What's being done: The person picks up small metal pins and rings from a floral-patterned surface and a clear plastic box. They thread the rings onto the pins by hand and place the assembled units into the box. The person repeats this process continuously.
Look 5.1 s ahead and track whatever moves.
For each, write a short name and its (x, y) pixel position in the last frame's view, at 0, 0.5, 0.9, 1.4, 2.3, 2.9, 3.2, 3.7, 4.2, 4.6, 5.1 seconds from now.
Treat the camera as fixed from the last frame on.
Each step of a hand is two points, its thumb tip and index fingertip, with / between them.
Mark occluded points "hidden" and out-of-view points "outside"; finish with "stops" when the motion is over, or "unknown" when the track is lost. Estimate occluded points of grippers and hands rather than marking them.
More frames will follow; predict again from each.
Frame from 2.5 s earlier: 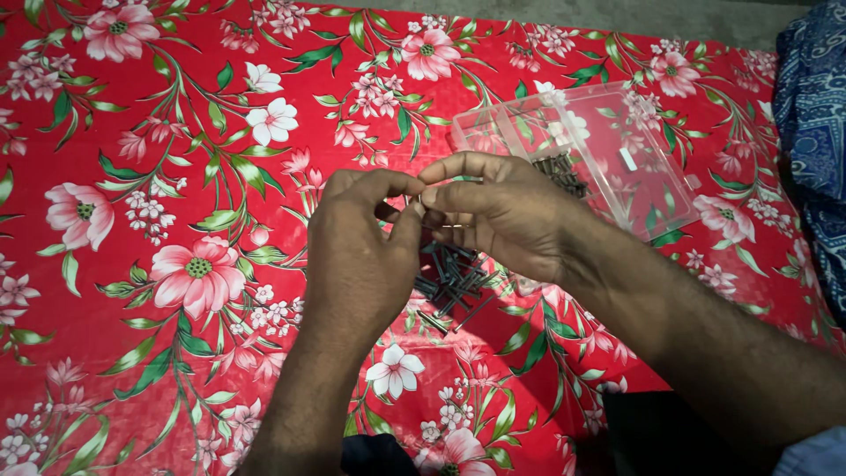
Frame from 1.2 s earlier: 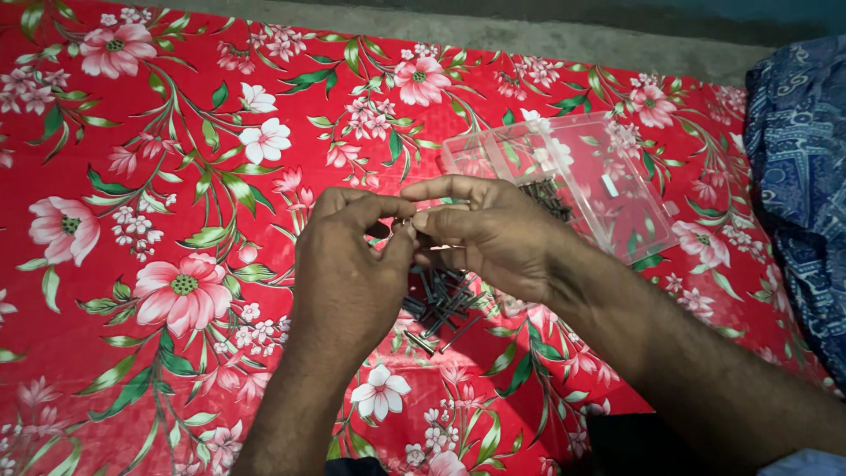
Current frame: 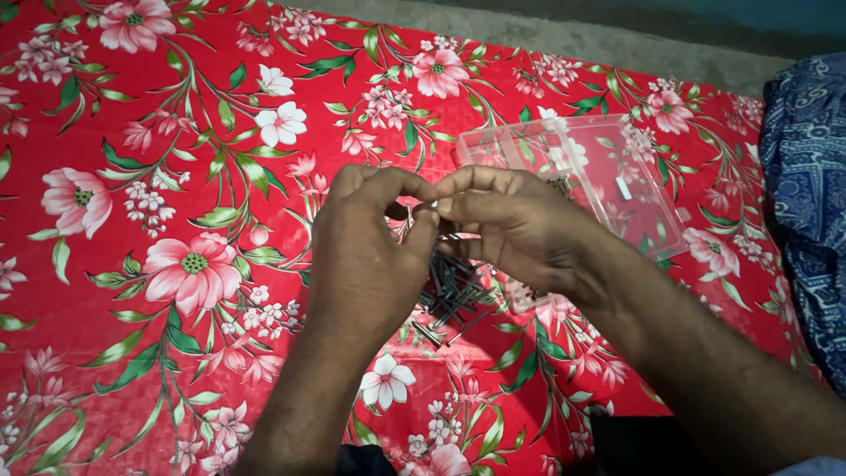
small metal ring: (434, 206) (432, 207) (431, 207) (438, 209) (443, 200) (442, 196) (441, 202) (442, 210) (437, 205) (439, 199) (515, 175)
thin metal pin: hidden (460, 242) hidden hidden hidden (425, 228) (418, 230) (414, 230) (409, 231) (410, 228) (398, 229)
left hand: (428, 215)/(422, 194) (428, 218)/(425, 195) (431, 219)/(424, 196) (434, 216)/(431, 191) (434, 204)/(440, 219) (422, 201)/(438, 208) (420, 202)/(437, 214) (427, 205)/(430, 227) (401, 184)/(425, 211) (391, 173)/(419, 206) (383, 182)/(407, 205)
right hand: (446, 205)/(437, 195) (445, 205)/(434, 206) (446, 198)/(432, 212) (451, 210)/(433, 217) (447, 215)/(433, 194) (450, 212)/(437, 188) (443, 222)/(444, 197) (438, 230)/(452, 204) (436, 223)/(437, 200) (449, 209)/(432, 193) (523, 179)/(519, 169)

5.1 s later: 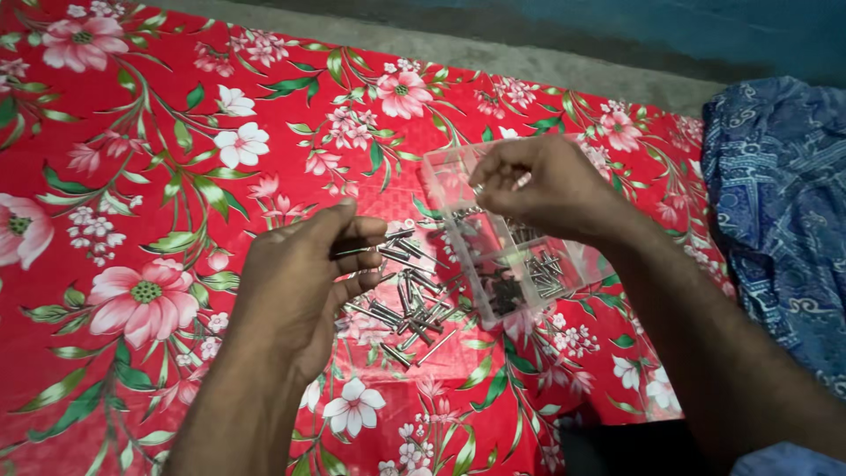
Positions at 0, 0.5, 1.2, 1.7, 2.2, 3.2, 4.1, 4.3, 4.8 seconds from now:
thin metal pin: (362, 250) (366, 246) (369, 246) (352, 248) (339, 226) (342, 228) (351, 224) (350, 224) hidden
left hand: (345, 204)/(370, 226) (353, 209)/(374, 223) (359, 212)/(381, 226) (341, 209)/(361, 225) (297, 199)/(321, 208) (296, 209)/(316, 209) (316, 211)/(333, 217) (322, 213)/(338, 221) (378, 226)/(377, 193)
right hand: (485, 195)/(481, 186) (478, 227)/(481, 219) (479, 223)/(485, 214) (456, 222)/(461, 215) (450, 275)/(415, 270) (386, 292)/(339, 240) (405, 282)/(393, 263) (400, 273)/(388, 254) (414, 204)/(407, 204)

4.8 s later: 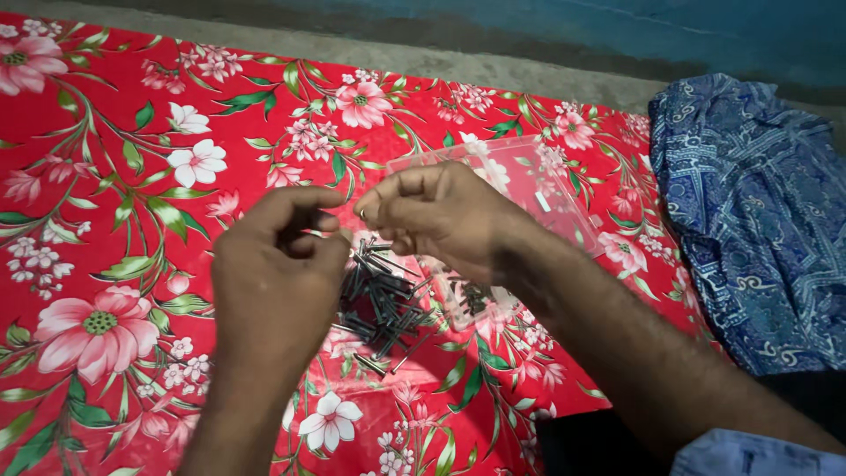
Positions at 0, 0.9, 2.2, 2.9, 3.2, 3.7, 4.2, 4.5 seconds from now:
small metal ring: (362, 213) (354, 214) (358, 212) (358, 213) (352, 211) (358, 227) (362, 224) (364, 231)
left hand: (340, 236)/(337, 202) (348, 223)/(349, 197) (355, 229)/(351, 201) (351, 225)/(343, 206) (343, 210)/(345, 213) (346, 226)/(357, 244) (349, 228)/(360, 237) (352, 231)/(361, 241)
right hand: (376, 212)/(370, 212) (370, 213)/(366, 221) (380, 204)/(369, 222) (376, 210)/(372, 220) (367, 220)/(364, 205) (365, 237)/(350, 220) (368, 240)/(364, 220) (373, 245)/(357, 223)

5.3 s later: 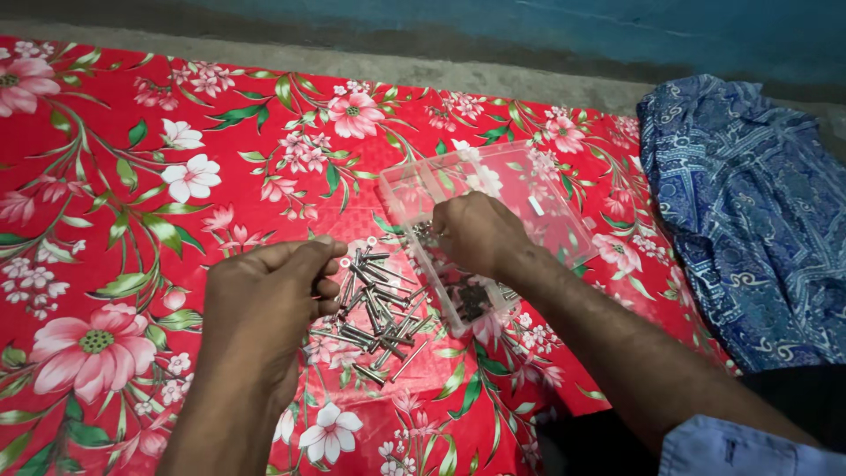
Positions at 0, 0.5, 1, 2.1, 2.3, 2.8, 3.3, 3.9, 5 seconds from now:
left hand: (331, 247)/(341, 259) (331, 248)/(341, 260) (323, 244)/(338, 253) (249, 240)/(264, 232) (247, 240)/(265, 232) (216, 239)/(225, 225) (204, 233)/(218, 224) (190, 223)/(205, 216) (219, 237)/(229, 229)
right hand: (442, 239)/(440, 230) (448, 229)/(448, 213) (439, 223)/(442, 212) (426, 261)/(413, 266) (432, 304)/(417, 304) (421, 261)/(402, 259) (411, 281)/(380, 275) (410, 320)/(355, 332) (408, 279)/(370, 266)

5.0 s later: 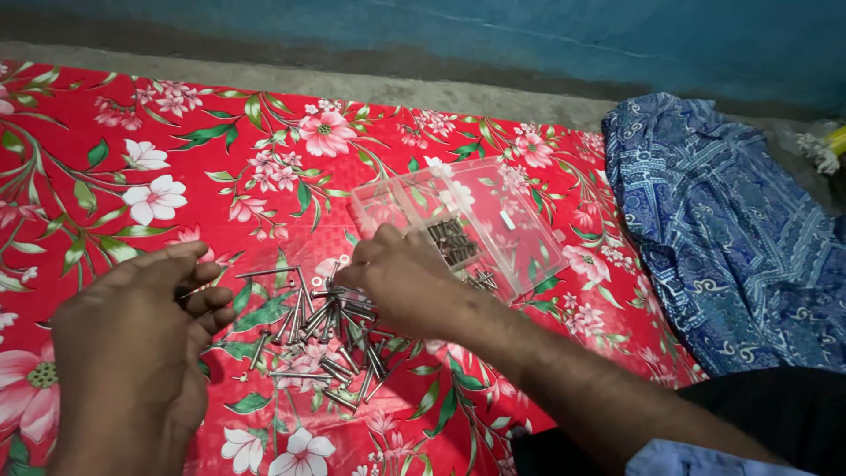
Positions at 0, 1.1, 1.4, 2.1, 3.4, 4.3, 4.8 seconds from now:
thin metal pin: (192, 292) (207, 293) (209, 292) (216, 291) hidden hidden hidden
left hand: (179, 262)/(190, 253) (199, 262)/(211, 252) (202, 261)/(213, 252) (208, 260)/(222, 250) (278, 285)/(286, 279) (295, 272)/(303, 271) (295, 282)/(294, 268)
right hand: (379, 298)/(339, 286) (341, 308)/(335, 299) (342, 313)/(338, 306) (348, 306)/(331, 297) (320, 275)/(315, 268) (324, 269)/(318, 253) (323, 280)/(316, 259)

